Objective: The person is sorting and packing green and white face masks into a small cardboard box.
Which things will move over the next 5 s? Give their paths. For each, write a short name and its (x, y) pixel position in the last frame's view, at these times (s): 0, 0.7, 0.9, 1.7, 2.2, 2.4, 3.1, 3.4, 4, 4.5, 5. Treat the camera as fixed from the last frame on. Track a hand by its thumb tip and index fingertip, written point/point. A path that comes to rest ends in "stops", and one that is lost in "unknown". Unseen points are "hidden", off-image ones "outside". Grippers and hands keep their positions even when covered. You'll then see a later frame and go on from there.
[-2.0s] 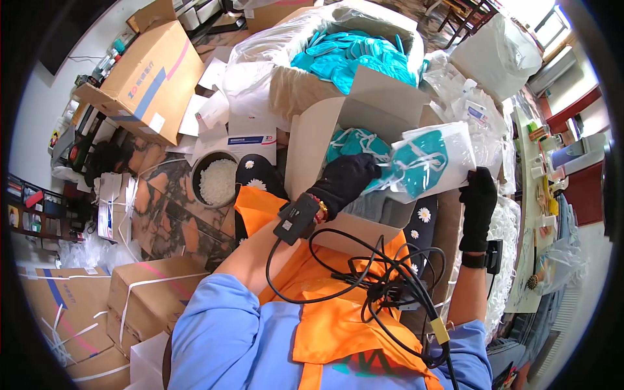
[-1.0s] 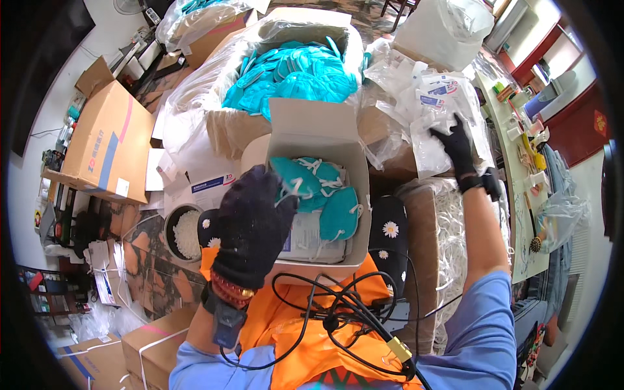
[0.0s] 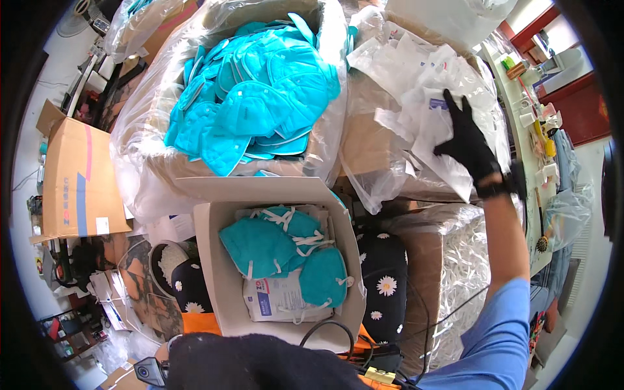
bunch of white plastic wrappers: (441, 122) (427, 120) (430, 115) (459, 178) stops
bunch of white mask pouches: (278, 295) (278, 295) (278, 295) (279, 298) (281, 301) (281, 302) (285, 318) (282, 304) (294, 320) (288, 306) (278, 312)
left hand: (275, 361)/(274, 339) (274, 321)/(276, 290) (293, 375)/(295, 338) (314, 379)/(309, 364) (272, 317)/(281, 300) (263, 313)/(260, 283) (279, 318)/(269, 300) (292, 321)/(275, 298) (292, 295)/(290, 283) (283, 254)/(282, 245) (273, 330)/(258, 300)
right hand: (441, 150)/(445, 89) (405, 162)/(393, 139) (407, 154)/(396, 132) (282, 320)/(279, 313) (286, 289)/(282, 279) (305, 302)/(293, 281) (289, 312)/(288, 290) (294, 295)/(290, 279) (295, 307)/(288, 301) (284, 340)/(290, 337) (311, 310)/(292, 309)

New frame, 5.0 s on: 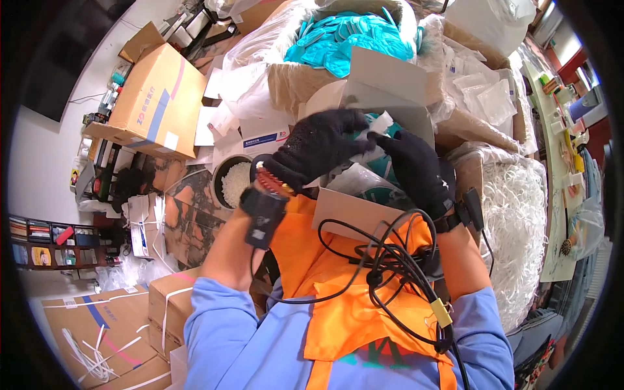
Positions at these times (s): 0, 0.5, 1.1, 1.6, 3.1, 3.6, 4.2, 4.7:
small white cardboard box: (375, 151) (375, 151) (375, 151) (375, 151) (347, 145) (331, 143) stops
bunch of white mask pouches: (374, 141) (371, 182) (377, 161) (387, 153) (401, 168) (413, 146) (427, 134) (413, 136)
left hand: (371, 148)/(363, 126) (371, 163)/(369, 159) (367, 140)/(367, 136) (388, 166)/(392, 109) (328, 105)/(347, 94) (356, 129)/(362, 107) (382, 150)/(380, 140) (390, 145)/(392, 135)
right hand: (396, 151)/(383, 145) (372, 177)/(373, 167) (373, 193)/(386, 194) (397, 152)/(398, 144) (448, 170)/(444, 166) (462, 162)/(458, 157) (475, 153)/(469, 147) (455, 158)/(451, 151)

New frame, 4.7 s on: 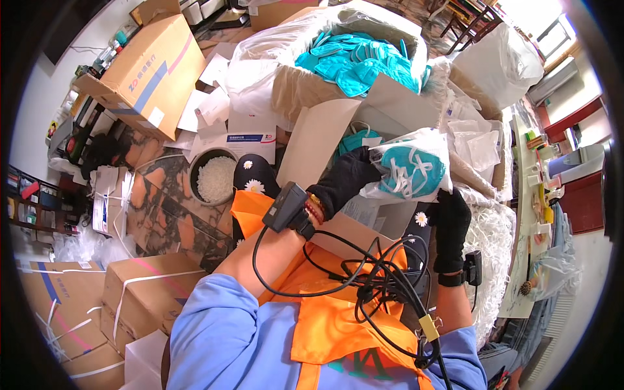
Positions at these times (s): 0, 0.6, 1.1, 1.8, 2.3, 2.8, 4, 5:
bunch of white mask pouches: (409, 168) (465, 178) (440, 179) (422, 185) (410, 188) (412, 185) (471, 203) (425, 201)
left hand: (388, 172)/(390, 162) (375, 160)/(366, 141) (409, 181)/(402, 163) (394, 178)/(404, 171) (384, 173)/(391, 166) (373, 180)/(368, 166) (391, 163)/(389, 148) (391, 183)/(397, 174)
right hand: (443, 195)/(439, 188) (489, 203)/(482, 209) (467, 200)/(458, 198) (452, 197)/(446, 193) (443, 202)/(439, 197) (440, 208)/(439, 206) (486, 228)/(482, 214) (437, 214)/(438, 202)

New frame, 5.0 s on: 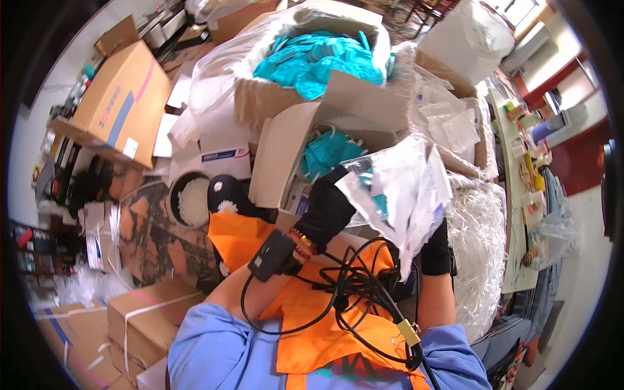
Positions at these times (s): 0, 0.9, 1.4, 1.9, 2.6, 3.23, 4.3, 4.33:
small white cardboard box: (331, 156) (331, 156) (331, 156) (343, 168) (336, 170) (339, 177) stops
bunch of white mask pouches: (402, 195) (428, 145) (450, 121) stops
stack of packaged teal masks: hidden (340, 194) (340, 194) (340, 194) (303, 207) (333, 208) (320, 211) (318, 215)
left hand: (360, 185)/(365, 174) (341, 154)/(342, 144) (327, 150)/(332, 121) (302, 168)/(302, 143) (294, 172)/(292, 148) (338, 178)/(329, 176) (333, 176)/(326, 156) (329, 185)/(324, 165)
right hand: (418, 205)/(417, 193) (458, 167)/(457, 162) (480, 130)/(472, 127) (328, 207)/(322, 211) (321, 209)/(319, 202) (333, 199)/(332, 190) (326, 242)/(322, 238) (328, 241)/(323, 236)

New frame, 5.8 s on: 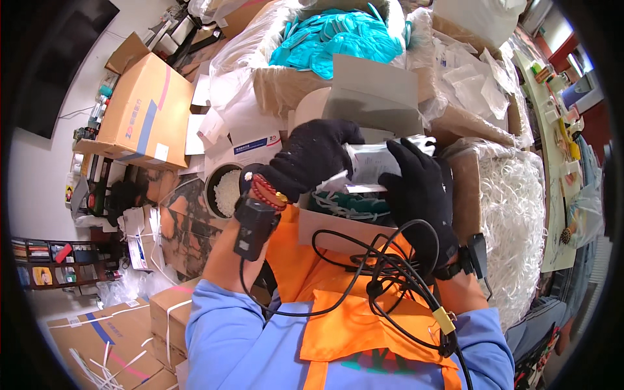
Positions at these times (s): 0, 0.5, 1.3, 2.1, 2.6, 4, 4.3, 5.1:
stack of packaged teal masks: (372, 164) (366, 146) (364, 186) (343, 202) (361, 175) (375, 191) (352, 201) (368, 183)
teal face mask: hidden hidden hidden hidden hidden (410, 132) (410, 132) outside
left hand: (348, 163)/(354, 143) (354, 161)/(350, 122) (369, 158)/(370, 156) (351, 136)/(349, 125) (358, 141)/(346, 128) (344, 141)/(345, 128) (341, 154)/(350, 124) (357, 142)/(362, 135)
right hand: (391, 178)/(396, 143) (377, 165)/(382, 165) (381, 178)/(380, 165) (358, 227)/(364, 213) (372, 152)/(374, 140) (352, 224)/(354, 210) (430, 126)/(432, 124) (407, 7)/outside

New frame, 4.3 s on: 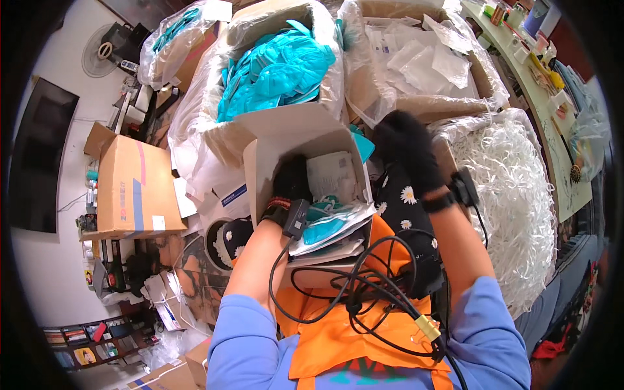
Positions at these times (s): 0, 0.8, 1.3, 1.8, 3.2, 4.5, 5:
stack of packaged teal masks: (331, 229) (329, 217) (309, 212) (312, 239) (353, 230) (316, 211) (311, 219)
teal face mask: (362, 145) (277, 17) hidden hidden hidden hidden hidden
left hand: (307, 187)/(304, 156) (306, 181)/(310, 172) (293, 177)/(296, 172) (305, 184)/(307, 180) (339, 252)/(341, 214) (307, 213)/(304, 180) (253, 190)/(269, 168)
right hand: (374, 136)/(379, 131) (305, 20)/outside (304, 182)/(304, 174) (303, 219)/(304, 215) (360, 321)/(343, 308) (340, 214)/(341, 175) (347, 204)/(352, 202)

